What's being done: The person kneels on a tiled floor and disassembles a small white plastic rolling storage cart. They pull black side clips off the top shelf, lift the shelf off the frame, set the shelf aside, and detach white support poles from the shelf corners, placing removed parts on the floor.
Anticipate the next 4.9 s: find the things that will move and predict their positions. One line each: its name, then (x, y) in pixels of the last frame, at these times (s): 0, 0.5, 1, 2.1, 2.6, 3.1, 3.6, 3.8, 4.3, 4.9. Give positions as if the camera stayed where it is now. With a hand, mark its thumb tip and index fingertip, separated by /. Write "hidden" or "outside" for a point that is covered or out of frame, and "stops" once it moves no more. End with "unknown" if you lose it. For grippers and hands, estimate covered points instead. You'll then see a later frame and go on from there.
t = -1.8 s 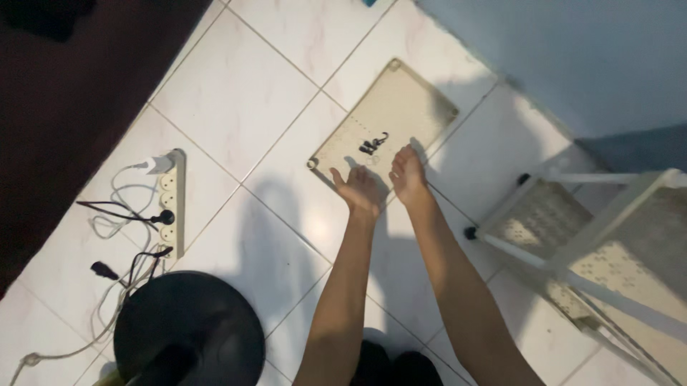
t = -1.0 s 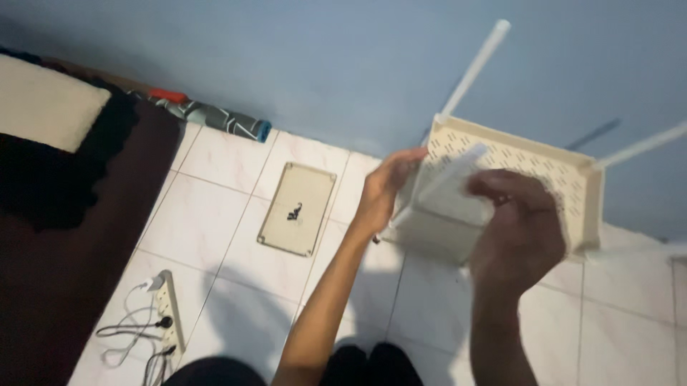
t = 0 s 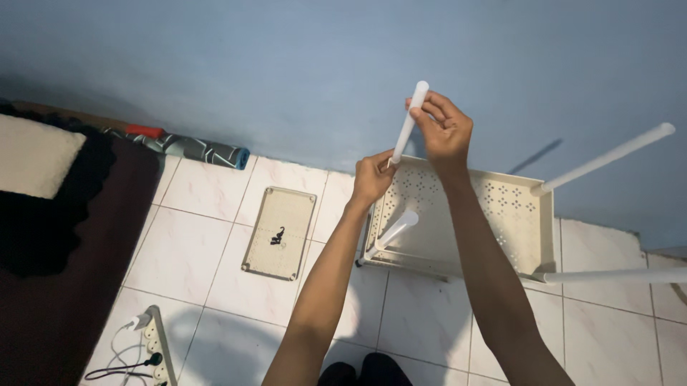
white plastic support pole: (409, 121) (407, 131) (405, 132) (413, 132) (412, 135) (415, 138) (414, 140) (413, 140) (413, 135) (410, 142)
left hand: (397, 164)/(400, 143) (400, 166)/(400, 148) (400, 166)/(401, 149) (399, 171)/(399, 157) (399, 174)/(399, 158) (398, 178)/(401, 161) stops
right hand: (415, 111)/(419, 94) (410, 115)/(414, 109) (424, 111)/(413, 105) (460, 94)/(411, 115) (455, 70)/(419, 121) (445, 71)/(433, 127) (447, 103)/(417, 134) (435, 97)/(423, 137) (428, 94)/(402, 115) (421, 116)/(417, 145)

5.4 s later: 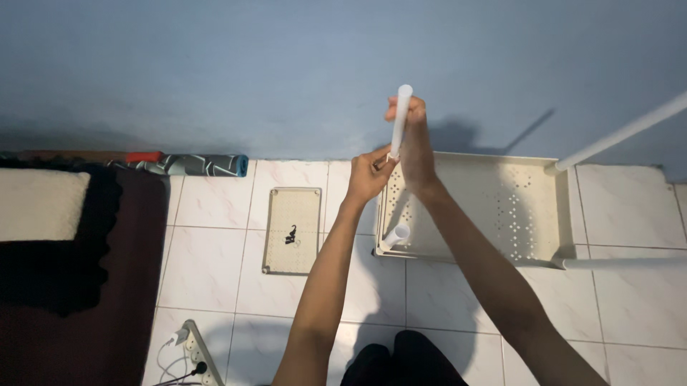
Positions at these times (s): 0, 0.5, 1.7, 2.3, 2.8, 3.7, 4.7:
white plastic support pole: (399, 121) (398, 121) (398, 123) (399, 121) (402, 122) (408, 115) (270, 131)
left hand: (394, 160)/(395, 142) (395, 159)/(393, 143) (395, 160)/(396, 142) (397, 159)/(394, 140) (399, 160)/(398, 143) (397, 161)/(399, 142) (285, 166)/(279, 148)
right hand: (422, 103)/(391, 111) (390, 78)/(398, 115) (378, 105)/(395, 112) (399, 122)/(394, 99) (406, 64)/(400, 121) (404, 65)/(422, 110) unknown

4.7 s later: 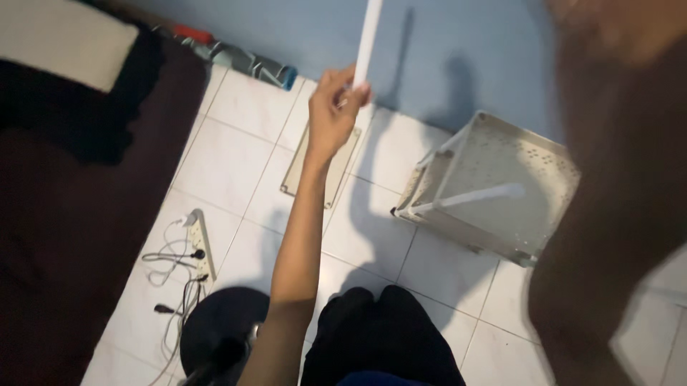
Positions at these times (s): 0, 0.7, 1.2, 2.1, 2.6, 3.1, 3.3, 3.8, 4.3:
white plastic support pole: (367, 45) (334, 175) (336, 171) (341, 180) stops
white plastic support pole: (478, 195) (478, 195) (478, 195) (475, 195) (471, 177) (465, 161) (459, 159) (465, 159) (469, 158)
left hand: (364, 90)/(363, 68) (327, 198)/(327, 189) (333, 188)/(327, 183) (451, 215)/(457, 186) (449, 197)/(448, 176) (436, 184)/(440, 161) (438, 186)/(436, 167) (430, 180)/(442, 163) (445, 189)/(447, 167)

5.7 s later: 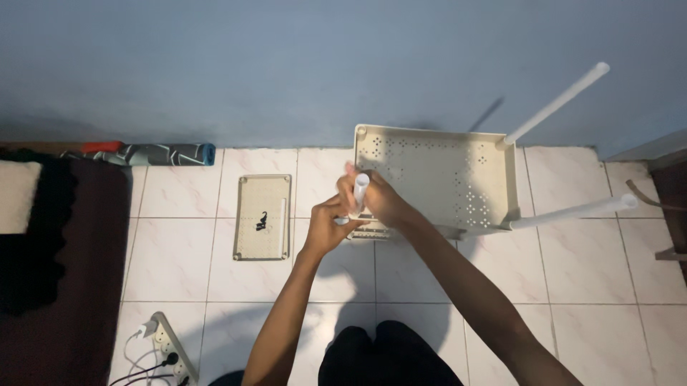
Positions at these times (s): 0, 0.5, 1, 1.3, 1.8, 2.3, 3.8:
white plastic support pole: (359, 196) (361, 186) (366, 184) (362, 175) (366, 186) (361, 174) (367, 174)
left hand: (364, 223)/(360, 208) (363, 213)/(362, 195) (363, 209)/(362, 189) (367, 209)/(363, 190) (371, 212)/(365, 189) (369, 206)/(357, 170) (366, 205)/(354, 170)
right hand: (349, 172)/(358, 202) (369, 134)/(361, 173) (389, 167)/(360, 183) (362, 139)/(362, 179) (357, 140)/(367, 183) (383, 154)/(361, 164) (379, 163)/(365, 163)

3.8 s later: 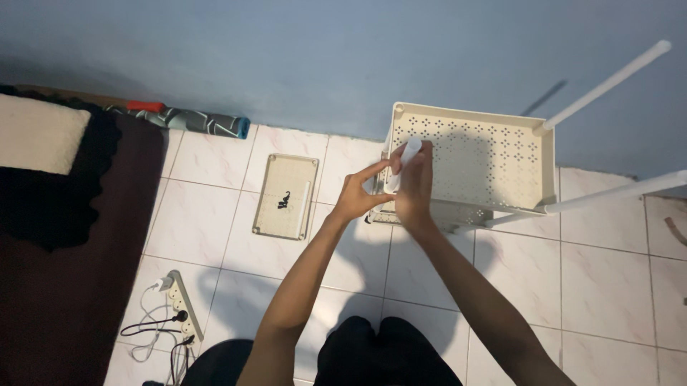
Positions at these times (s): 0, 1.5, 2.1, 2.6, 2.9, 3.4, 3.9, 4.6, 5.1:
white plastic support pole: (404, 165) (404, 172) (403, 163) (402, 165) (403, 163) (404, 164) (414, 142) (336, 148) (306, 208)
left hand: (394, 198)/(388, 162) (395, 203)/(394, 170) (396, 199)/(392, 164) (397, 198)/(392, 165) (392, 191)/(391, 166) (394, 195)/(392, 162) (397, 195)/(392, 162) (327, 204)/(329, 192) (300, 233)/(296, 228)
right hand: (419, 156)/(402, 155) (429, 152)/(401, 164) (426, 134)/(395, 155) (403, 122)/(408, 165) (384, 180)/(409, 151) (386, 138)/(400, 166) (383, 149)/(410, 159) (332, 139)/(330, 125) (318, 256)/(322, 245)

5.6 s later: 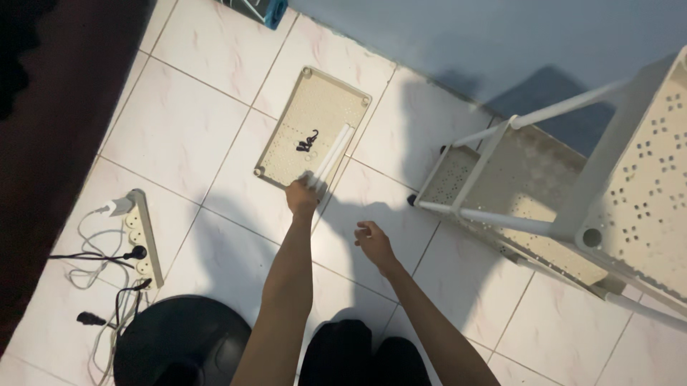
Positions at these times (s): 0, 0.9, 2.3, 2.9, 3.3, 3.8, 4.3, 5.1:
white plastic support pole: (334, 159) (352, 171) stops
left hand: (315, 180)/(308, 169) outside outside outside outside outside outside (674, 311)/outside
right hand: (353, 228)/(354, 220) outside outside outside outside outside outside outside

